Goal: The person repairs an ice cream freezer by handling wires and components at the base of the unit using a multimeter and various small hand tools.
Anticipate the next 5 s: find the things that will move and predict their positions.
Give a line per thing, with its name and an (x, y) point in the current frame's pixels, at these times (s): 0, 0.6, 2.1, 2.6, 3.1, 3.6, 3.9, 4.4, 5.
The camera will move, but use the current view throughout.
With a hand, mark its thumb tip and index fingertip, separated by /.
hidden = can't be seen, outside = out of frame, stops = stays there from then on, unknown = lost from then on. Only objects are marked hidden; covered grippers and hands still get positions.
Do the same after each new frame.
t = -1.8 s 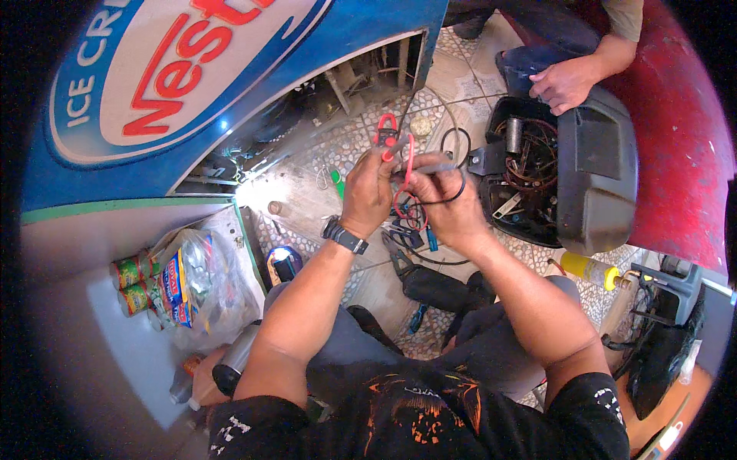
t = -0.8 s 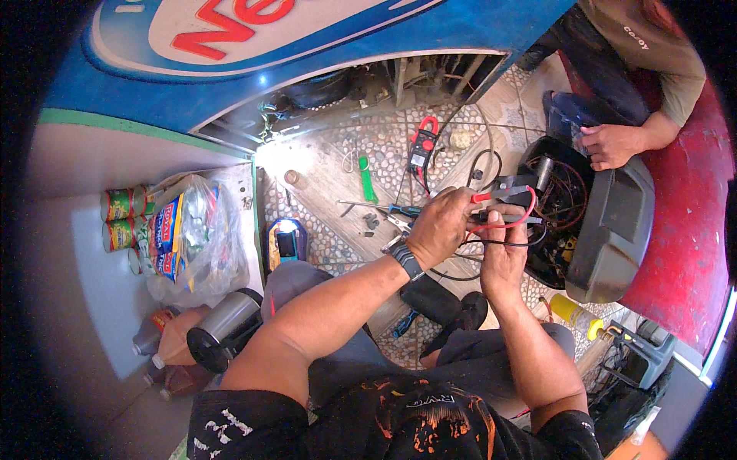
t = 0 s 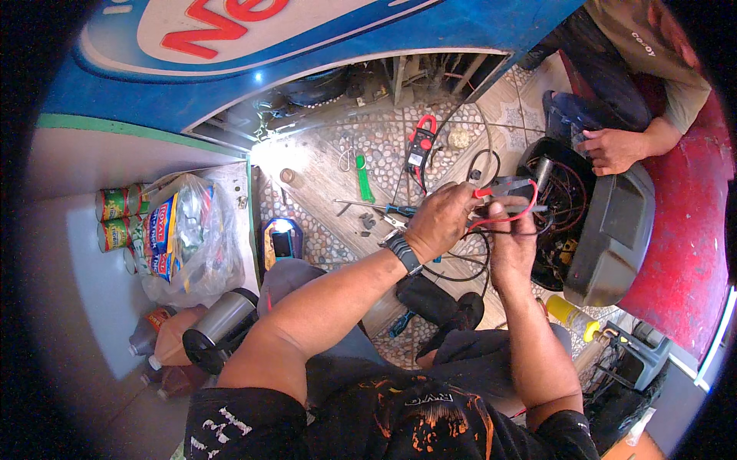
red multimeter test probe with grey handle: (500, 190) (529, 184) (514, 200) (526, 202) stops
black multimeter test probe with grey handle: (518, 209) hidden (599, 184) (494, 220) stops
right hand: (496, 205)/(495, 200) (521, 188)/(519, 181) (584, 176)/(582, 165) (487, 223)/(483, 205) (482, 221)/(479, 205) stops

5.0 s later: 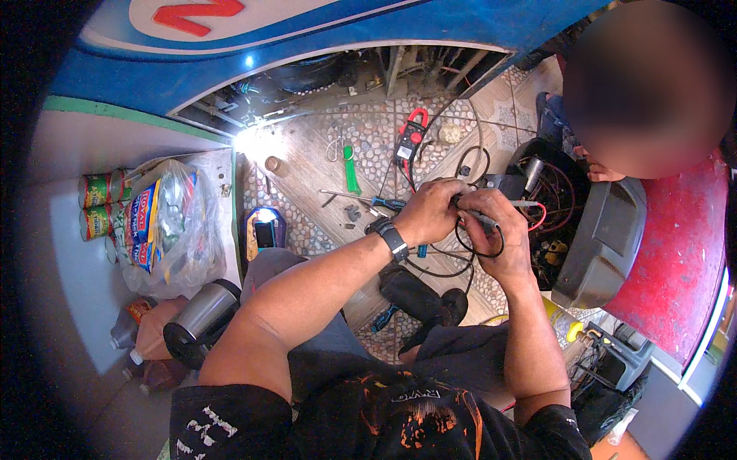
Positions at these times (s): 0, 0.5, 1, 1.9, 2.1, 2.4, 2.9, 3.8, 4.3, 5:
red multimeter test probe with grey handle: (518, 202) (519, 202) (517, 200) (499, 188) (499, 189) (501, 190) (499, 189) (502, 190) (498, 185) (500, 184)
black multimeter test probe with grey handle: (481, 216) (482, 216) (479, 217) (519, 176) (519, 177) (517, 178) (576, 181) (525, 189) (519, 183) (522, 182)
small black electrical component: (455, 200) (455, 200) (454, 199) (448, 193) (449, 194) (449, 195) (446, 193) (459, 183) (466, 181) (469, 181)
left hand: (457, 207)/(467, 198) (458, 208)/(466, 199) (458, 207)/(467, 197) (465, 196)/(462, 192) (467, 198)/(464, 194) (466, 199)/(464, 195) (468, 197)/(465, 193) (464, 191)/(472, 174) (462, 188)/(471, 175) (464, 186)/(467, 181)
right hand: (471, 219)/(467, 202) (470, 220)/(467, 204) (469, 220)/(467, 206) (496, 188)/(496, 179) (494, 189)/(497, 182) (491, 192)/(495, 184) (576, 176)/(566, 165) (491, 197)/(496, 187) (489, 191)/(495, 184) (493, 189)/(498, 182)

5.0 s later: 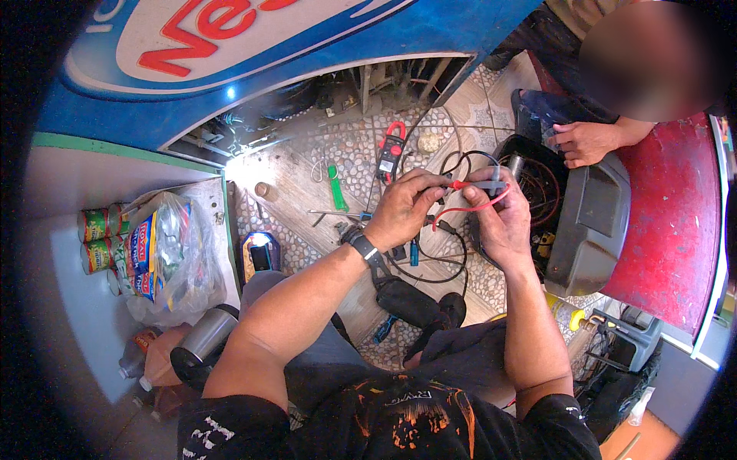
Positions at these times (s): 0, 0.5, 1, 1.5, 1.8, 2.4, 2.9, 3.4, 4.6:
red multimeter test probe with grey handle: (476, 184) (464, 187) (433, 154) (427, 151) (426, 143) (429, 142) (443, 165) (449, 167) (451, 163)
black multimeter test probe with grey handle: (495, 179) (479, 181) (489, 174) (484, 195) (472, 214) (465, 217) (476, 216) (479, 215) (484, 208)
left hand: (441, 191)/(444, 185) (450, 198)/(450, 177) (426, 170)/(431, 165) (424, 163)/(428, 155) (423, 160)/(426, 149) (422, 159)/(428, 152) (436, 175)/(439, 168) stops
right hand: (467, 190)/(472, 182) (455, 195)/(465, 181) (485, 177)/(460, 178) (460, 198)/(458, 190) (453, 210)/(454, 200) (450, 211)/(449, 201) (461, 213)/(462, 199) (466, 214)/(464, 201) (466, 208)/(466, 199)

